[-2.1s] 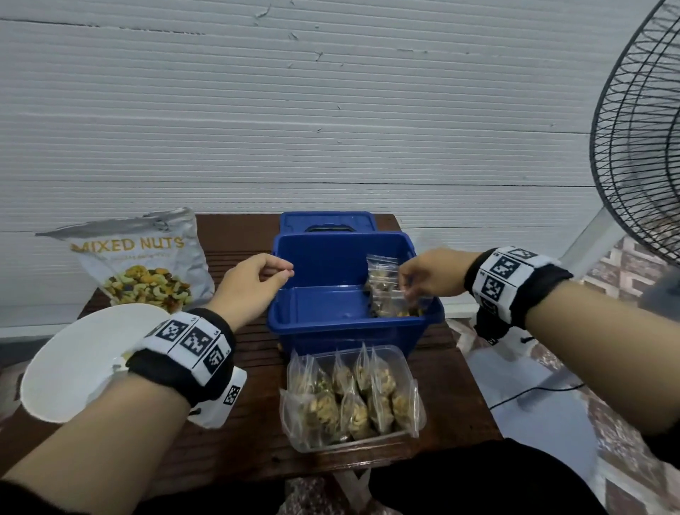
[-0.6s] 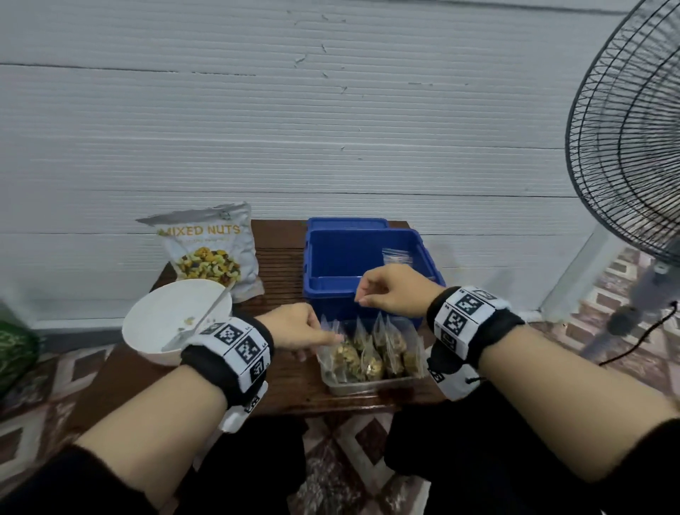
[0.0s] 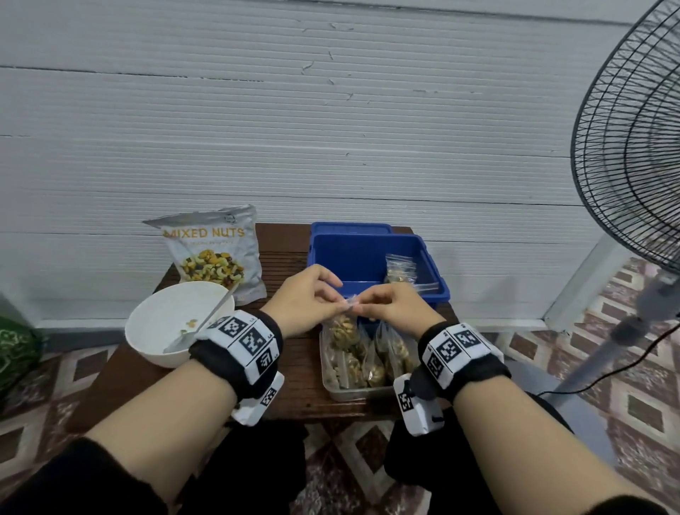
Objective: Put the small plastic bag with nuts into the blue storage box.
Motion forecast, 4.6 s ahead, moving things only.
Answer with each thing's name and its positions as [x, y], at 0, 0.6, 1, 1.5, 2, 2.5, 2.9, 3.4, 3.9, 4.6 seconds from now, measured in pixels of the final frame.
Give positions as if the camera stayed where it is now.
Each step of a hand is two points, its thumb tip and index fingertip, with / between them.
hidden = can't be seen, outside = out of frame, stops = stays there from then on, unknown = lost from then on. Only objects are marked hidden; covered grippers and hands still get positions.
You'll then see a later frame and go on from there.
small clear zip bag of nuts: [343, 329] [349, 312] [351, 307] [353, 307] [358, 308] [353, 304] [369, 253] [367, 254] [364, 267] [367, 264]
left hand: [351, 307]/[341, 290] [344, 298]/[338, 287] [349, 290]/[347, 277] [350, 289]/[350, 290] [348, 289]/[346, 291] [348, 283]/[349, 286] [313, 253]/[316, 254] [314, 242]/[302, 235] [313, 246]/[309, 235] [315, 244]/[307, 238]
right hand: [352, 311]/[348, 309] [362, 298]/[365, 301] [366, 292]/[371, 292] [365, 291]/[369, 290] [363, 291]/[366, 290] [360, 286]/[359, 286] [375, 235]/[375, 235] [369, 244]/[370, 242] [372, 250]/[365, 259] [371, 244]/[364, 243]

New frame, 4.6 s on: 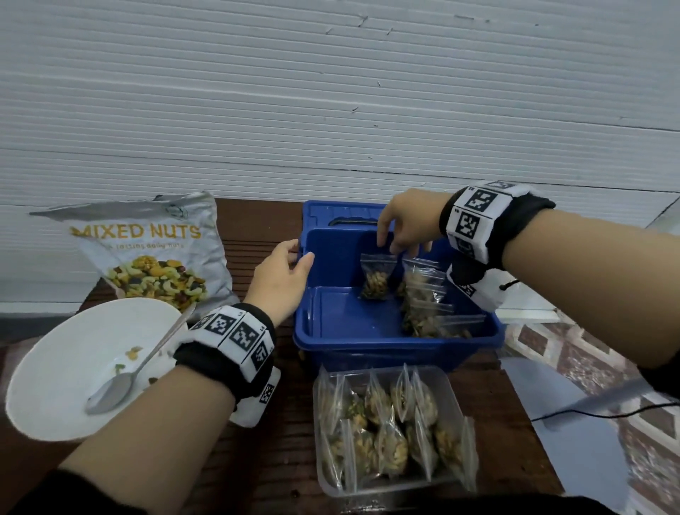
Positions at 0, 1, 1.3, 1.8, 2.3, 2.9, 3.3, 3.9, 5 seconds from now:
small clear zip bag of nuts: [455, 446] hidden hidden [447, 369] [419, 362] [416, 366] [411, 362] [408, 356] [377, 285]
left hand: [310, 253]/[299, 240] [507, 492]/[465, 467] [466, 430]/[465, 442] [447, 356]/[440, 351] [410, 335]/[410, 335] [410, 333]/[415, 332] [400, 328]/[407, 326] [390, 318]/[399, 317] [302, 253]/[301, 236]
right hand: [391, 254]/[381, 251] [458, 369]/[450, 365] [468, 389]/[455, 392] [469, 353]/[470, 360] [437, 340]/[452, 352] [427, 345]/[433, 354] [420, 342]/[421, 353] [420, 332]/[420, 340] [386, 271]/[383, 276]

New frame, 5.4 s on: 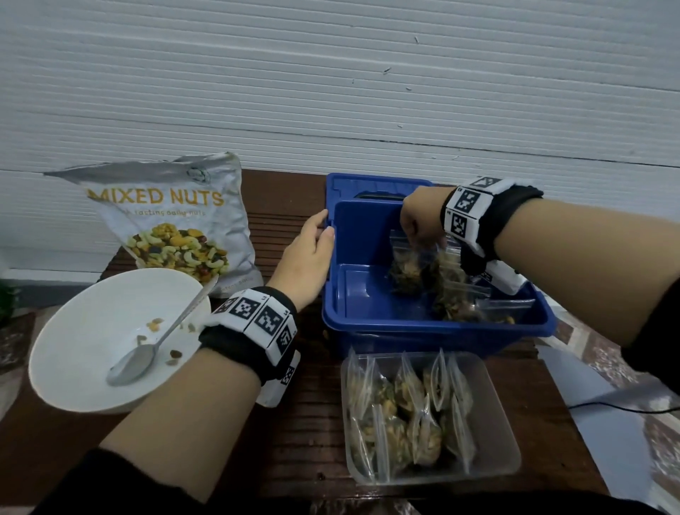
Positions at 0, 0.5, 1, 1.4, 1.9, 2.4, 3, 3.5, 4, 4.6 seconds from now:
small clear zip bag of nuts: [457, 435] [457, 435] [457, 435] [457, 435] [467, 432] [464, 424] [457, 393] [453, 403] [443, 400] [436, 392]
left hand: [331, 226]/[329, 209] [330, 226]/[328, 210] [338, 245]/[324, 231] [391, 322]/[382, 303] [483, 459]/[442, 443] [482, 421]/[471, 431] [443, 367]/[458, 360] [455, 377]/[460, 357] [441, 364]/[434, 341] [428, 359]/[418, 338]
right hand: [419, 244]/[419, 247] [420, 242]/[420, 243] [426, 237]/[444, 237] [463, 370]/[484, 382] [486, 393]/[487, 405] [483, 399]/[491, 397] [488, 373]/[501, 386] [460, 366]/[474, 382] [452, 375]/[462, 379] [439, 361]/[453, 374]

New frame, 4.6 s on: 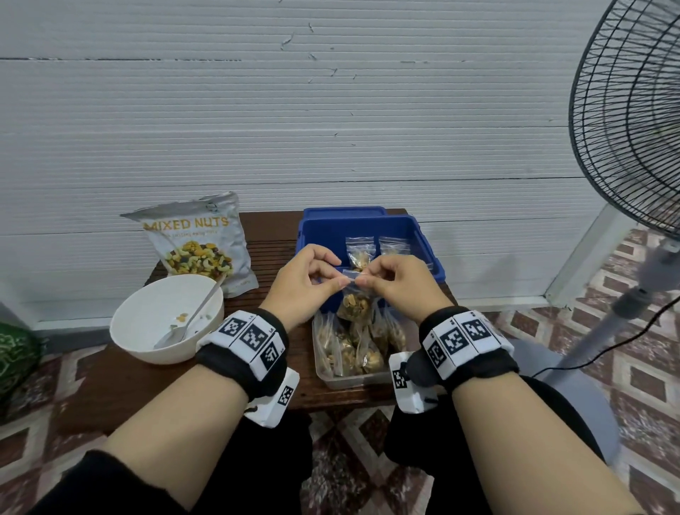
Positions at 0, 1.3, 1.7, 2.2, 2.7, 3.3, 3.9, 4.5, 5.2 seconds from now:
small clear zip bag of nuts: [355, 301] [361, 267] [361, 270] [361, 260] stops
small clear zip bag of nuts: [395, 332] [395, 332] [395, 332] [395, 332] [395, 336] [397, 315] [394, 314] [394, 316] [392, 300]
left hand: [347, 282]/[338, 267] [300, 241]/[297, 232] [301, 242]/[297, 233] [306, 245]/[293, 234] [326, 265]/[313, 246] [384, 297]/[386, 274] [385, 294]/[382, 301] [393, 295]/[393, 297] [373, 271]/[368, 277]
right hand: [354, 282]/[360, 286] [362, 249]/[357, 255] [359, 250]/[360, 249] [362, 239]/[375, 244] [384, 334]/[407, 332] [408, 305]/[408, 309] [406, 294]/[408, 296] [397, 297]/[400, 300] [396, 285]/[398, 289]

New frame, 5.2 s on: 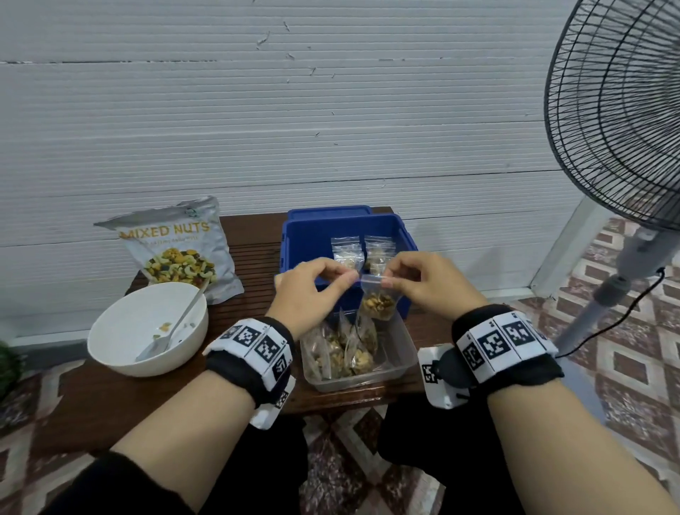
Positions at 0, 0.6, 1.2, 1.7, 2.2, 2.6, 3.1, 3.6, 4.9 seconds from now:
small clear zip bag of nuts: [378, 299] [364, 243] [347, 270] [351, 273] [349, 266] stops
left hand: [357, 272]/[353, 278] [284, 250]/[273, 245] [283, 253]/[283, 231] [282, 253]/[283, 231] [288, 256]/[281, 240] [301, 273]/[291, 252] [338, 290]/[334, 271] [360, 305]/[358, 312] [367, 307]/[365, 305]
right hand: [381, 285]/[384, 289] [361, 222]/[359, 220] [347, 253]/[344, 255] [351, 258]/[351, 257] [346, 268]/[340, 267] [373, 315]/[352, 307] [382, 312]/[383, 313] [381, 309]/[383, 307] [374, 308]/[379, 307]

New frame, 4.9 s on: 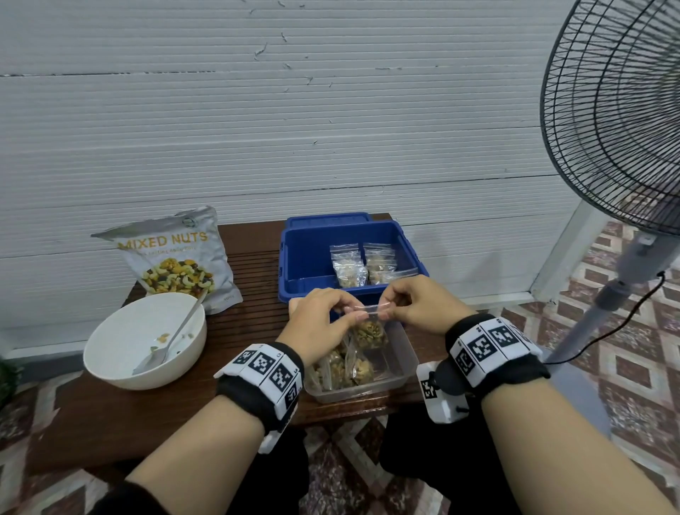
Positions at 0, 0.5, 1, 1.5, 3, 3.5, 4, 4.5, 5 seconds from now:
small clear zip bag of nuts: [369, 330] [368, 329] [376, 305] [364, 246] [341, 270] [348, 275] stops
small clear zip bag of nuts: [359, 368] [359, 368] [359, 368] [359, 368] [359, 368] [359, 368] [365, 363] [376, 343] [369, 347]
left hand: [367, 316]/[365, 314] [360, 311]/[360, 314] [333, 277]/[337, 279] [271, 250]/[269, 243] [294, 276]/[282, 264] [298, 294]/[281, 280] [282, 285]/[269, 281] [300, 282]/[303, 298] [319, 345]/[313, 331]
right hand: [375, 317]/[379, 316] [370, 314]/[371, 314] [372, 288]/[376, 295] [357, 231]/[360, 231] [338, 285]/[342, 286] [349, 335]/[372, 355] [355, 350]/[367, 359] [375, 326]/[385, 333] [362, 332]/[376, 336]

